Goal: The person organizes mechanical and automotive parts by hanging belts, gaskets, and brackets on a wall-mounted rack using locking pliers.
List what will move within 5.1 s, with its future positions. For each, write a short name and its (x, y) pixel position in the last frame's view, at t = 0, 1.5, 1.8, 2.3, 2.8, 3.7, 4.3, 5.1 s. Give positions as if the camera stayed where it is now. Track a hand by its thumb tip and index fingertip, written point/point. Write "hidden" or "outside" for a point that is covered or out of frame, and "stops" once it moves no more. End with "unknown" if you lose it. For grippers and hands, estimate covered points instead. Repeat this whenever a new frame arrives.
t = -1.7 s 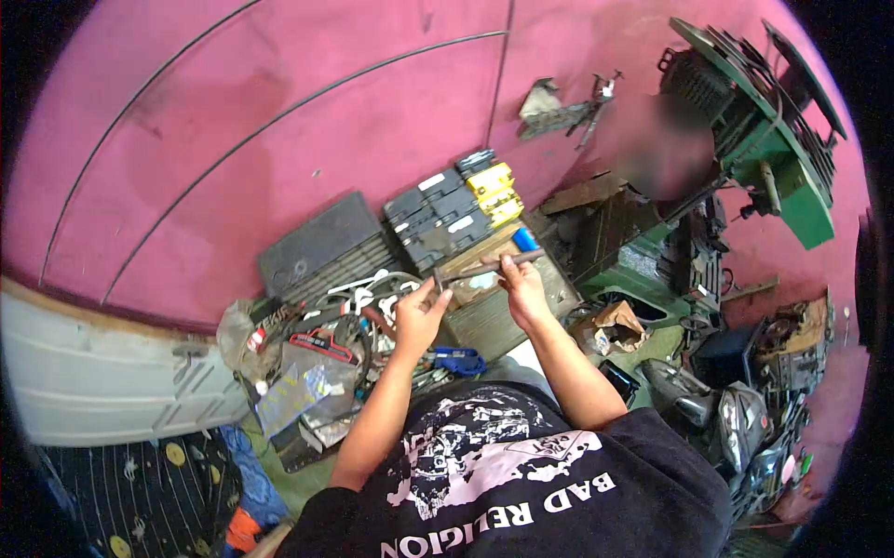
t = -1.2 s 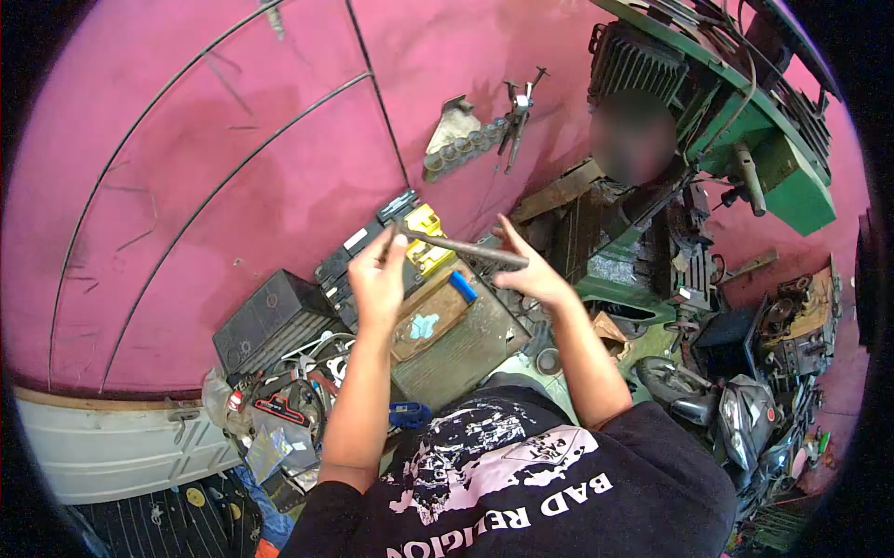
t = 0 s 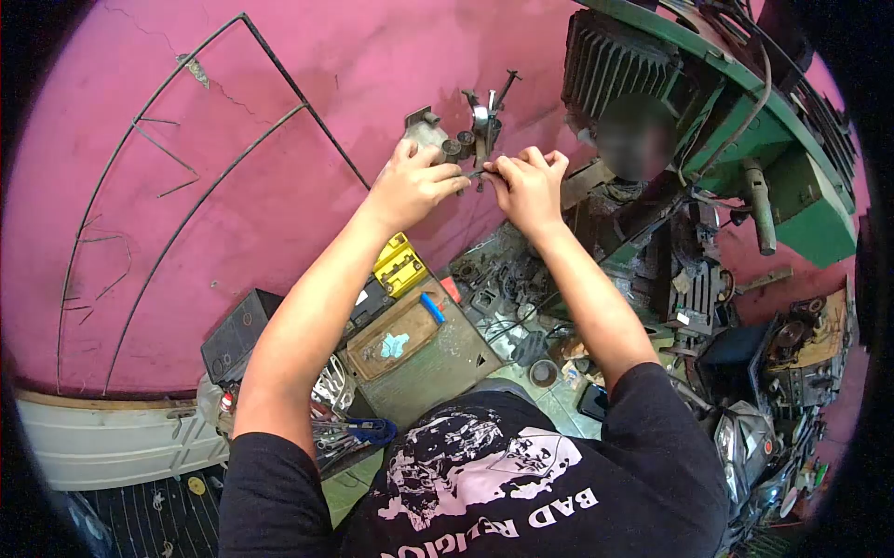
dark metal T-handle rod tool: (472, 173) (452, 98) (457, 95) (470, 100) (471, 103) (471, 93) stops
left hand: (447, 190)/(462, 181) (416, 100)/(425, 84) (424, 87)/(435, 74) (446, 94)/(457, 83) (462, 99)/(461, 84) (330, 409)/(328, 402) (283, 460)/(272, 451) (265, 456)/(259, 448)
right hand: (489, 175)/(495, 170) (445, 86)/(443, 69) (461, 76)/(463, 63) (472, 76)/(466, 71) (479, 75)/(469, 79) (427, 393)/(417, 388) (330, 441)/(315, 416) (330, 404)/(320, 385)

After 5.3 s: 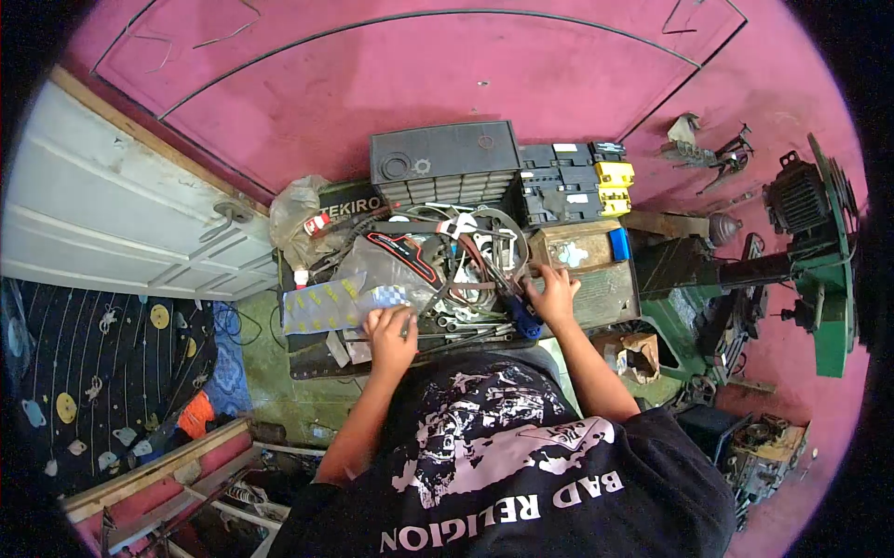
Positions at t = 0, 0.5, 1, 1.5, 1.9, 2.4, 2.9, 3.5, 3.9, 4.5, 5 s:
blue round puller tool: (524, 317) (529, 313) (653, 294) (764, 154) (739, 159) stops
flat steel bar tool with cross rod: (412, 226) (412, 226) (412, 226) (412, 226) (412, 226) (412, 226) (412, 226) (422, 230) (420, 241) (424, 235) (662, 167)
left hand: (413, 320)/(413, 312) (497, 338)/(506, 301) (608, 296)/(620, 276) (748, 171)/(741, 158) (722, 168)/(714, 160) (654, 237)/(651, 226) (472, 266)/(466, 252) (406, 241)/(401, 223) (396, 229)/(382, 217) (380, 204)/(372, 209) (660, 184)/(660, 176)
right hand: (526, 284)/(535, 264) (528, 337)/(545, 314) (658, 307)/(673, 283) (762, 160)/(779, 152) (736, 163)/(750, 155) (699, 230)/(707, 222) (537, 295)/(534, 273) (469, 252)/(461, 222) (505, 243)/(501, 223) (494, 271)/(489, 260) (641, 227)/(676, 198)

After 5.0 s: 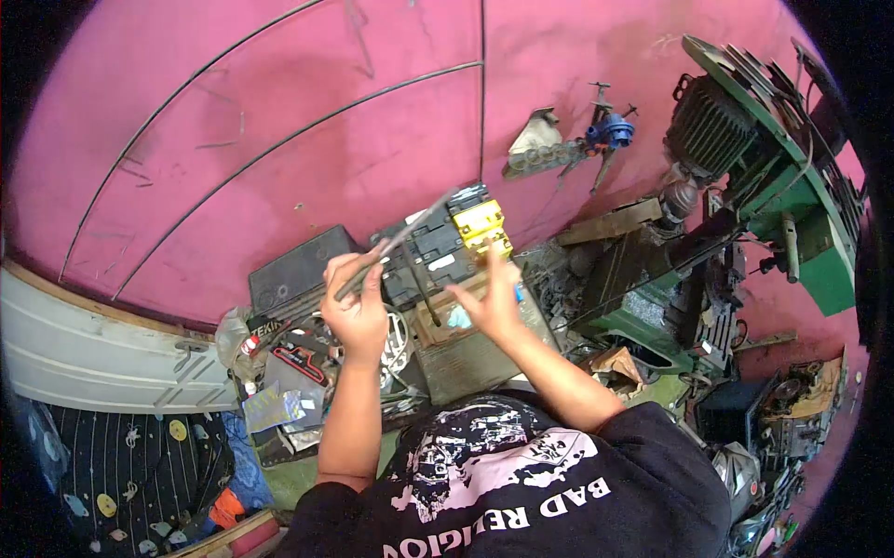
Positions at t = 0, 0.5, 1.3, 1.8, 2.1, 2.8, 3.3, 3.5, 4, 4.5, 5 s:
flat steel bar tool with cross rod: (405, 233) (591, 113) (577, 87) (582, 103) (582, 107) (580, 136) stops
curved metal holder tool with silver end: hidden hidden hidden hidden hidden hidden hidden hidden (344, 333) (379, 357) (480, 308)
left hand: (380, 265)/(375, 258) (551, 100)/(548, 86) (553, 65)/(552, 73) (579, 106)/(584, 98) (587, 129)/(589, 109) (578, 198)/(576, 177) (358, 380)/(357, 372) (313, 394)/(313, 389) (316, 356)/(311, 340) (332, 370)/(331, 360) (441, 324)/(439, 313)
right hand: (452, 289)/(484, 238) (634, 135)/(630, 123) (612, 109)/(605, 98) (589, 155)/(594, 125) (590, 161)/(596, 129) (573, 188)/(582, 154) (496, 346)/(490, 325) (440, 372)/(425, 361) (355, 371)/(332, 341) (346, 383)/(342, 367) (470, 337)/(469, 319)

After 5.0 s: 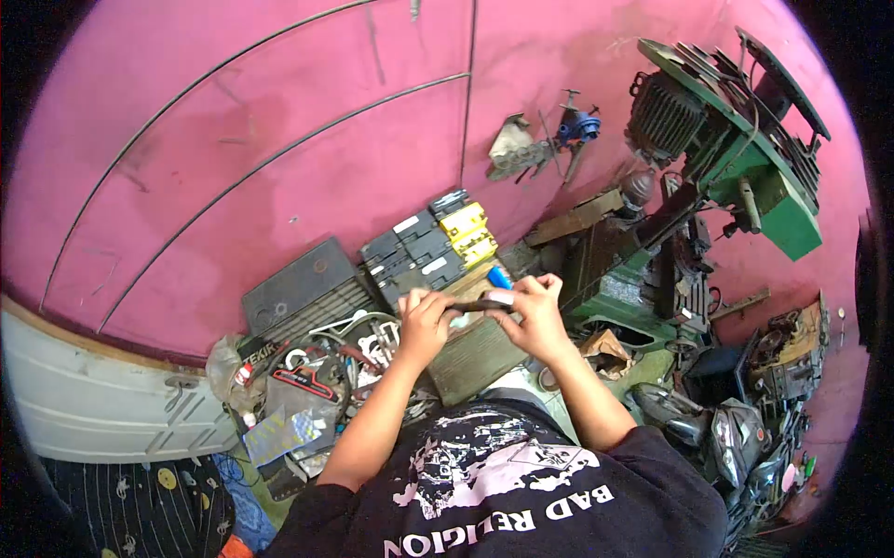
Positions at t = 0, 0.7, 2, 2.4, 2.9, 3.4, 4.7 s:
curved metal holder tool with silver end: (478, 303) (546, 130) (539, 160) stops
locking pliers with red label: (253, 368) (253, 368) (253, 368) (253, 368) (256, 369) (260, 365) (550, 124)
left hand: (456, 314)/(453, 303) (554, 135)/(556, 133) (432, 322)/(427, 313) (316, 389)/(313, 382) (261, 378)/(253, 367) (254, 379)/(250, 373) (577, 125)/(573, 114)
right hand: (492, 316)/(490, 298) (577, 121)/(583, 118) (558, 209)/(561, 193) (416, 351)/(405, 343) (285, 359)/(274, 350) (291, 353)/(286, 346) (551, 149)/(551, 137)

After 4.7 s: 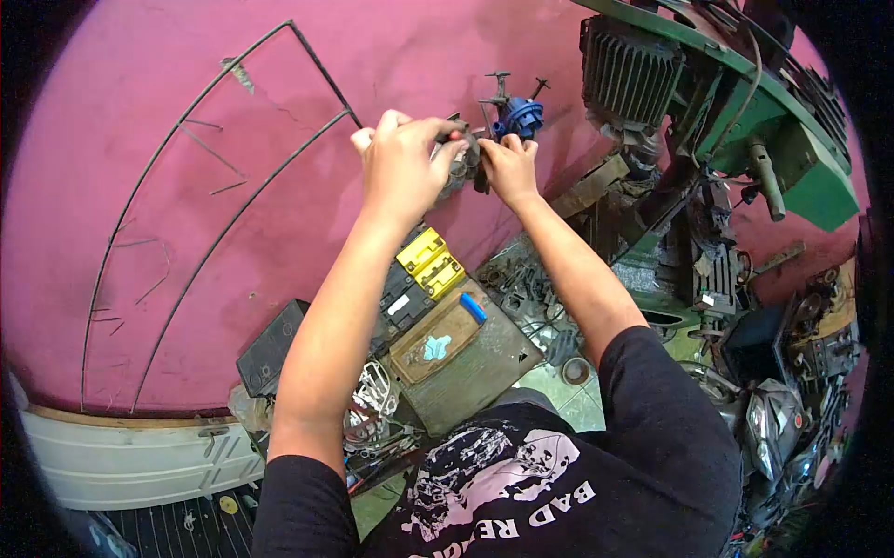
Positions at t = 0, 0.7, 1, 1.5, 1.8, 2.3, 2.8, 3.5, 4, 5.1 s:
locking pliers with red label: (455, 138) (487, 112) (484, 119) (496, 135) stops
small knotted plastic bag of parts: hidden hidden hidden hidden hidden hidden hidden hidden (319, 433) (416, 404)
clear plastic gasket package with blue-yellow header: (297, 456) (297, 456) (297, 456) (297, 456) (297, 456) (297, 456) (297, 456) (283, 457) (277, 459) (298, 452)
left hand: (463, 146)/(454, 131) (491, 102)/(498, 90) (489, 109)/(494, 97) (465, 215)/(464, 201) (409, 378)/(408, 373) (349, 474)/(344, 468) (331, 488)/(305, 478) (315, 476)/(304, 466) (298, 469)/(286, 461) (371, 445)/(362, 433)
right hand: (485, 156)/(479, 142) (489, 137)/(495, 110) (495, 135)/(498, 122) (516, 255)/(512, 247) (473, 376)/(467, 367) (403, 449)/(395, 435) (374, 455)/(366, 438) (338, 423)/(340, 407) (329, 437)/(330, 429) (445, 418)/(438, 415)

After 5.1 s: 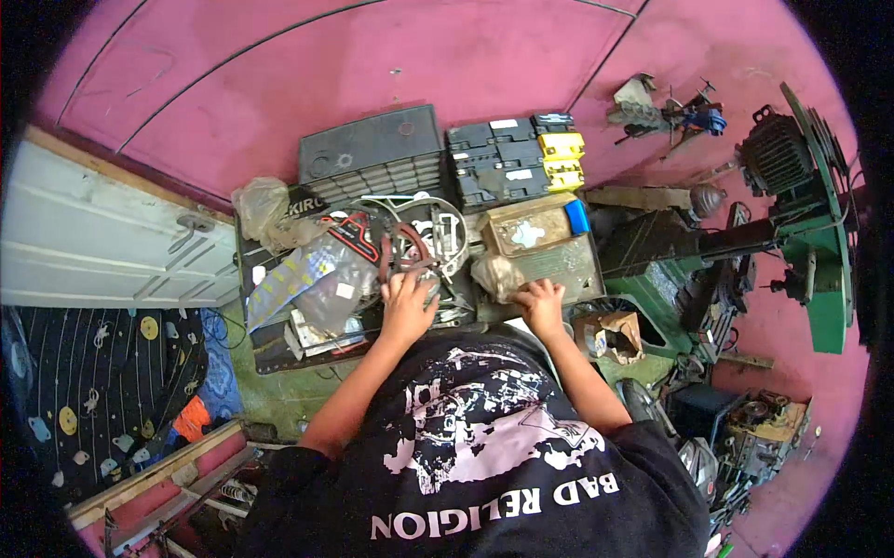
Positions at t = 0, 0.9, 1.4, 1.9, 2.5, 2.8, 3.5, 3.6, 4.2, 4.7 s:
small knotted plastic bag of parts: (497, 276) (485, 272) (500, 273) (522, 277) (579, 207) (581, 97) (524, 49) (527, 59) stops
left hand: (436, 299)/(433, 281) (506, 297)/(491, 292) (523, 275)/(515, 271) (541, 263)/(537, 254) (636, 174)/(629, 156) (637, 38)/(617, 26) outside (552, 3)/(538, 2) (488, 285)/(464, 270) (481, 275)/(475, 269)
right hand: (520, 303)/(516, 297) (512, 286)/(511, 284) (531, 267)/(527, 262) (554, 265)/(550, 258) (658, 183)/(658, 163) (664, 43)/(662, 34) outside outside (509, 284)/(501, 271) (485, 281)/(484, 277)

